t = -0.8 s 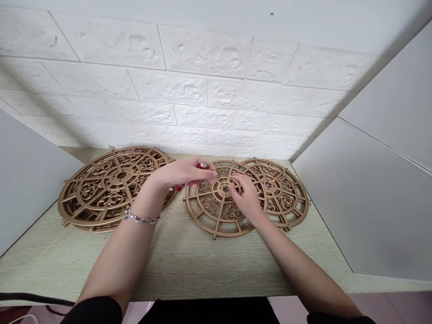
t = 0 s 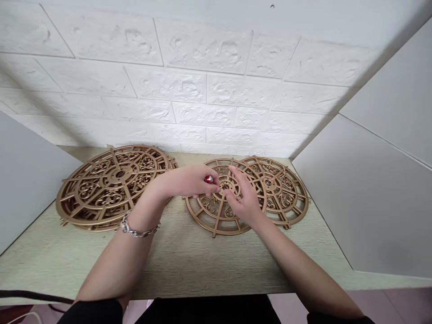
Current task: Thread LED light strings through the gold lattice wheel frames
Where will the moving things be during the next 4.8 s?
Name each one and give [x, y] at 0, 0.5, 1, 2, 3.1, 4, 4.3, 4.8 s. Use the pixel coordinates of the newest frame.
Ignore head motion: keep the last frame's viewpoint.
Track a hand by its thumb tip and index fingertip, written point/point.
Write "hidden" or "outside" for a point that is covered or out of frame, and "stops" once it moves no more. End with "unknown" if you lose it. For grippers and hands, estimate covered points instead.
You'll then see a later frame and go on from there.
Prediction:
right hand: [226, 190]/[226, 170] [225, 192]/[219, 193] [228, 190]/[222, 190] [227, 192]/[223, 192] [227, 195]/[225, 196] stops

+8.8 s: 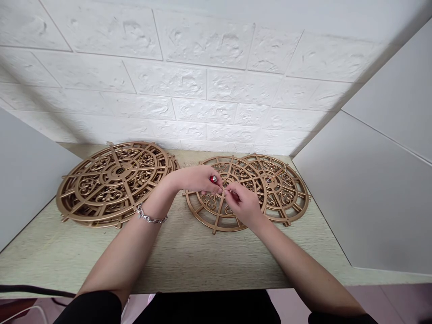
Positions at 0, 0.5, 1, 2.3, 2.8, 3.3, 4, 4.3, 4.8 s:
red cylindrical battery: [213, 179] [213, 176] [229, 183] [230, 186] [230, 187] [212, 180] [198, 174] stops
left hand: [222, 192]/[219, 196] [226, 190]/[222, 190] [244, 197]/[230, 198] [242, 176]/[229, 190] [242, 181]/[229, 190] [223, 163]/[213, 173] [197, 158]/[193, 166] stops
right hand: [227, 192]/[224, 195] [231, 189]/[229, 192] [241, 180]/[238, 180] [239, 187]/[236, 189] [239, 187]/[237, 191] [253, 177]/[255, 170] [225, 187]/[223, 188] [223, 186]/[221, 189] [250, 175]/[247, 178]

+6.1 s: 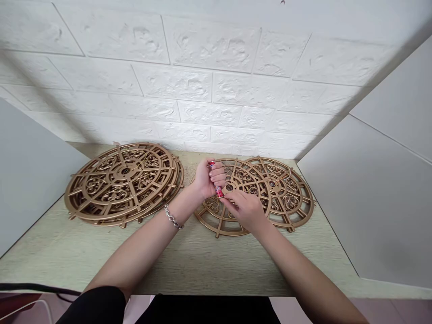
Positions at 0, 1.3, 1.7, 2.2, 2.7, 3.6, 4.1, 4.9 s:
red cylindrical battery: [216, 180] [217, 182] [216, 183] [216, 184] [210, 175] [218, 184] [212, 176] [206, 171]
left hand: [216, 161]/[209, 169] [218, 163]/[210, 171] [220, 164]/[212, 172] [221, 166]/[213, 173] [210, 155]/[204, 163] [222, 163]/[216, 171] [218, 148]/[224, 160] [207, 176]/[204, 176]
right hand: [222, 199]/[225, 203] [222, 201]/[224, 202] [221, 201]/[223, 203] [221, 202]/[224, 205] [218, 205]/[222, 208] [221, 201]/[224, 204] [215, 207]/[220, 203] [229, 197]/[224, 197]

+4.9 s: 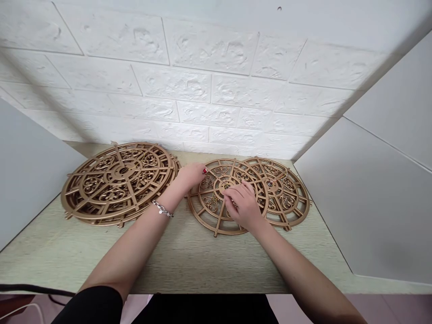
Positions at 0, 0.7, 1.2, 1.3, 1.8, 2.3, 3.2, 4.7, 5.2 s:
red cylindrical battery: [205, 171] [213, 175] [218, 174] [221, 177] [220, 176] [231, 185] [229, 192] [204, 175] [205, 175]
left hand: [206, 176]/[203, 176] [221, 185]/[215, 189] [231, 186]/[225, 192] [232, 188]/[228, 194] [229, 159]/[226, 186] [236, 173]/[230, 193] [235, 183]/[227, 192] [203, 159]/[198, 162] [203, 158]/[199, 162]
right hand: [227, 196]/[222, 197] [229, 193]/[224, 182] [235, 190]/[230, 191] [235, 190]/[231, 191] [240, 184]/[237, 183] [237, 186]/[236, 188] [237, 187]/[237, 191] [234, 192]/[235, 193] [229, 203]/[232, 194]

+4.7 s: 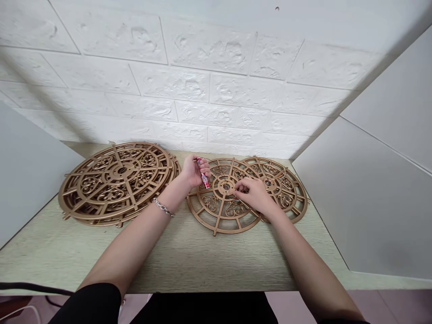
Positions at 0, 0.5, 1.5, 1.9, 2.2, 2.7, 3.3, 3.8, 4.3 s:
red cylindrical battery: [203, 175] [203, 174] [204, 178] [204, 177] [206, 177] [206, 180] [207, 187] [204, 180] [204, 179]
left hand: [201, 158]/[197, 162] [202, 158]/[198, 162] [207, 162]/[202, 166] [206, 161]/[201, 164] [208, 161]/[203, 165] [210, 164]/[204, 168] [217, 171]/[210, 175] [209, 164]/[203, 168] [209, 165]/[203, 169]
right hand: [233, 192]/[234, 193] [228, 202]/[231, 193] [223, 186]/[225, 176] [227, 191]/[222, 193] [227, 189]/[224, 192] [226, 188]/[224, 193] [226, 188]/[225, 193] [222, 192]/[222, 197] [232, 191]/[226, 194]

